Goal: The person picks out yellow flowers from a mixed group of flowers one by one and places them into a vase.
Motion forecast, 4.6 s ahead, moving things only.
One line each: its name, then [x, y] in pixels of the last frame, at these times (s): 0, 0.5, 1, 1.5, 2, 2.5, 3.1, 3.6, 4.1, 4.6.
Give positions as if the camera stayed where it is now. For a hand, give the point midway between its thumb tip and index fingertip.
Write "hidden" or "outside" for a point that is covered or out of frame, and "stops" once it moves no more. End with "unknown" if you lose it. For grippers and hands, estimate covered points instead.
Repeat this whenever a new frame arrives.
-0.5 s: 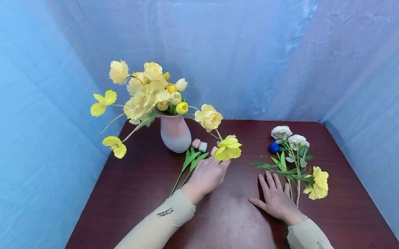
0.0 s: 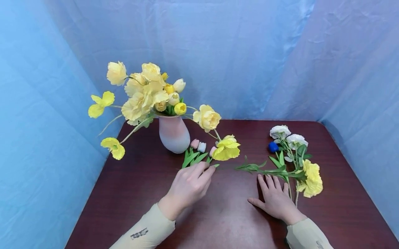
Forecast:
yellow carnation with leafy stem: [307, 177] [324, 172] [294, 132] [278, 91] [228, 33] [228, 41] [285, 92] [279, 124] [261, 130] [250, 99]
left hand: [213, 168] [199, 153] [188, 118] [181, 106] [174, 102] [175, 104] [184, 104] [184, 107] [179, 113] [177, 108]

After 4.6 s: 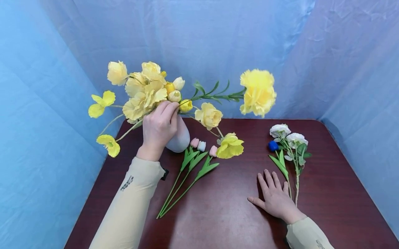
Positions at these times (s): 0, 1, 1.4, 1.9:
yellow carnation with leafy stem: [252, 93] [231, 81] [242, 95] hidden

